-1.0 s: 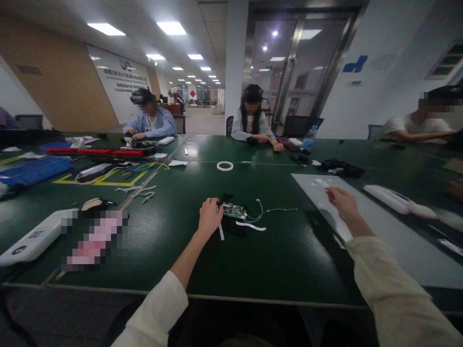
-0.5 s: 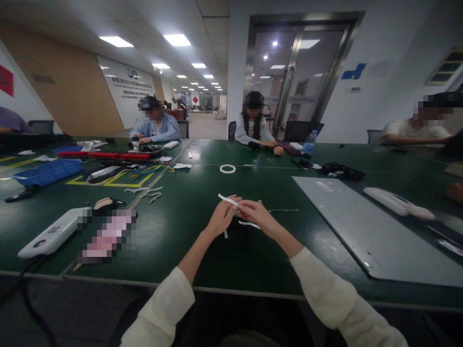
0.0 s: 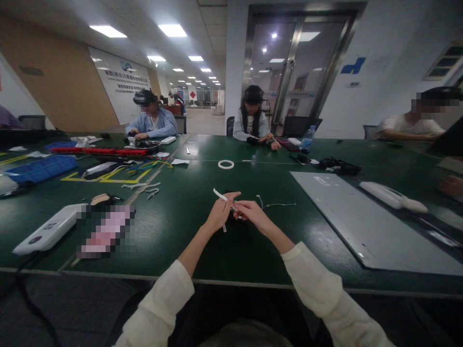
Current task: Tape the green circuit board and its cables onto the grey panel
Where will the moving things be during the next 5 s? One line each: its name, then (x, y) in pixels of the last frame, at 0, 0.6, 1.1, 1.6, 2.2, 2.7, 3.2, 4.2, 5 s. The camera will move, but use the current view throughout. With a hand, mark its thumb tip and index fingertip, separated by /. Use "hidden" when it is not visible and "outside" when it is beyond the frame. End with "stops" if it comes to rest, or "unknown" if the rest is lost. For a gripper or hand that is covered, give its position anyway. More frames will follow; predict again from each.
white tape strip: (221, 196) (210, 192) (211, 192) (212, 192) (214, 193) (215, 193) (212, 193) (205, 193) (206, 194)
white tape strip: (251, 219) (251, 219) (251, 219) (251, 219) (251, 219) (251, 219) (249, 218) (245, 216) (212, 209)
left hand: (233, 197)/(242, 195) (226, 191)/(231, 198) (228, 193)/(231, 200) (229, 195)/(231, 202) stops
right hand: (233, 205)/(230, 211) (249, 195)/(244, 198) unknown

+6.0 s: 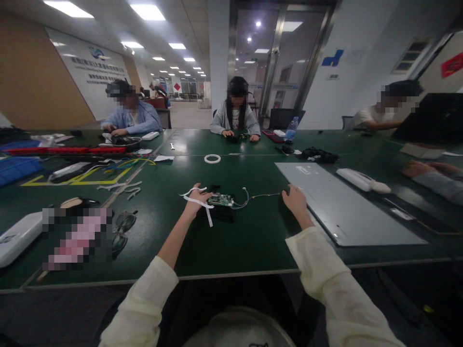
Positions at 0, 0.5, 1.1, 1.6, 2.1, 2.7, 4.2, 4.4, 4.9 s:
green circuit board in black frame with cables: (222, 202) (224, 201) (220, 196) (214, 185) (223, 189) (229, 202) (231, 206) (233, 206) (229, 206)
grey panel: (336, 203) (335, 203) (329, 202) (302, 198) (259, 207) (235, 204) (231, 206) stops
white tape strip: (191, 191) (203, 184) (194, 179) (183, 174) (190, 174) (202, 185) (195, 189) (194, 189) (190, 191)
white tape strip: (198, 201) (212, 197) (202, 193) (186, 187) (195, 187) (212, 198) (200, 201) stops
left hand: (214, 193)/(204, 183) (221, 192)/(212, 183) (219, 185)/(206, 173) (207, 173)/(196, 166) (216, 175)/(204, 166) (225, 188)/(213, 179) (210, 184)/(211, 184) (209, 184)/(209, 185) (204, 183)/(204, 182)
right hand: (285, 192)/(288, 186) (284, 192)/(286, 188) (285, 191)/(285, 189) (268, 194)/(263, 195) (243, 227)/(233, 227) (243, 238)/(245, 248) (242, 216)/(238, 196) (242, 215)/(240, 196) (239, 225)/(240, 204)

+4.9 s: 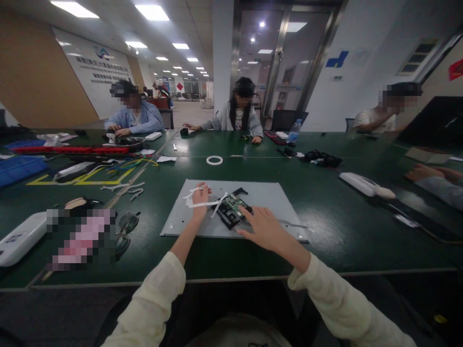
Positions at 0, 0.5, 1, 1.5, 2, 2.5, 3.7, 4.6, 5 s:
green circuit board in black frame with cables: (231, 210) (232, 211) (238, 196) stops
white tape strip: (192, 193) (186, 188) (177, 184) (184, 189) (204, 198) (201, 196) (194, 192) (193, 192) (196, 188)
white tape strip: (203, 204) (193, 204) (186, 201) (185, 202) (194, 216) (190, 215) (188, 207) (189, 206) (197, 206)
left hand: (206, 185)/(206, 184) (201, 181)/(206, 184) (194, 176)/(197, 180) (201, 186)/(203, 190) (212, 220)/(218, 195) (205, 217)/(216, 194) (208, 202)/(209, 190) (209, 201)/(208, 192) (209, 192)/(211, 184)
right hand: (240, 229)/(242, 207) (244, 200)/(237, 194) (255, 202)/(261, 202) (250, 208)/(257, 212) (250, 207)/(257, 213) (251, 207)/(257, 212) (252, 207)/(255, 199) (242, 215)/(237, 203) (248, 206)/(245, 194)

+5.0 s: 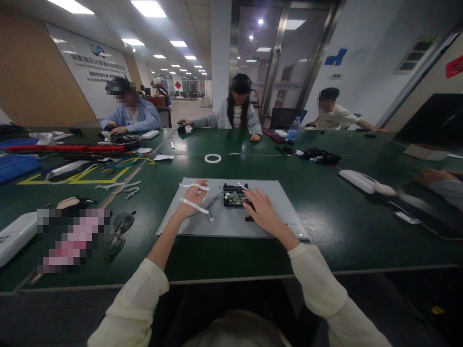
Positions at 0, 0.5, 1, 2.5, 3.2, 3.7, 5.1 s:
white tape strip: (194, 186) (233, 182) (234, 185) (235, 184) (235, 185) (235, 185) (236, 178)
white tape strip: (195, 205) (237, 198) (236, 198) (238, 198) (238, 198) (238, 199) (244, 201)
left hand: (207, 190)/(209, 182) (240, 184)/(239, 175) (239, 187)/(236, 176) (240, 188)/(237, 178) (240, 188)/(239, 180) (239, 188)/(240, 181) (244, 188)/(241, 184)
right hand: (247, 205)/(244, 192) (257, 202)/(251, 193) stops

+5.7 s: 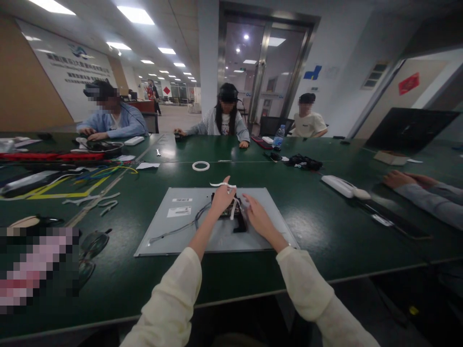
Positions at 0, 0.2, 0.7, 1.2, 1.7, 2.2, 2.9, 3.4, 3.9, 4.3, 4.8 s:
white tape strip: (222, 185) (222, 185) (205, 189) (206, 191) (205, 194) (218, 205) (228, 213) (226, 209) stops
white tape strip: (233, 209) (231, 207) (226, 203) (228, 201) (227, 204) (239, 215) (245, 216) (247, 220) hidden hidden hidden
left hand: (235, 189)/(231, 178) (236, 190)/(233, 179) (217, 194)/(214, 180) (217, 196)/(216, 185) (224, 192)/(219, 188) (235, 213)/(236, 203) (236, 221)/(235, 204) (234, 222)/(236, 204) (233, 217)/(233, 200) (234, 219)/(239, 202) (217, 204)/(217, 189)
right hand: (249, 208)/(241, 195) (249, 201)/(242, 195) (232, 204)/(226, 199) (227, 203)/(226, 202) (237, 206)/(232, 204) (245, 213)/(241, 213) (246, 219)/(245, 215) (252, 219)/(255, 215) (244, 213)/(240, 210) (237, 217)/(233, 215) (236, 219)/(237, 217)

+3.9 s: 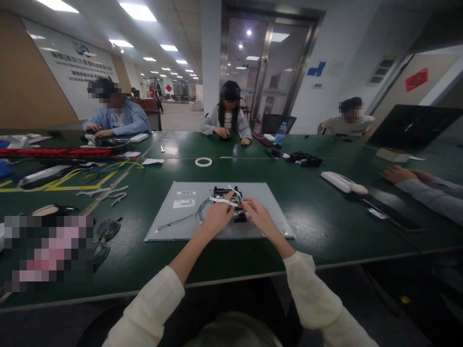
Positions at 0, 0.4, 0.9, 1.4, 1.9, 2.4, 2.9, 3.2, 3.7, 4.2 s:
white tape strip: (224, 200) (225, 201) (226, 199) (212, 195) (208, 197) (205, 198) (204, 196) (202, 196) (207, 205) (207, 204)
left hand: (233, 208)/(234, 192) (234, 210)/(240, 194) (219, 195)/(219, 182) (210, 187)/(207, 188) (205, 188)/(205, 191) (202, 186)/(203, 188) (199, 183)/(201, 184) (198, 183)/(199, 185) (207, 198)/(208, 195) (206, 198)/(209, 194)
right hand: (244, 204)/(241, 202) (237, 207)/(233, 206) (236, 208)/(237, 208) (220, 213)/(216, 206) (213, 209)/(210, 207) (216, 212)/(206, 209) (209, 214)/(207, 211) (207, 219)/(204, 222) (212, 217)/(207, 211) (203, 227)/(203, 214)

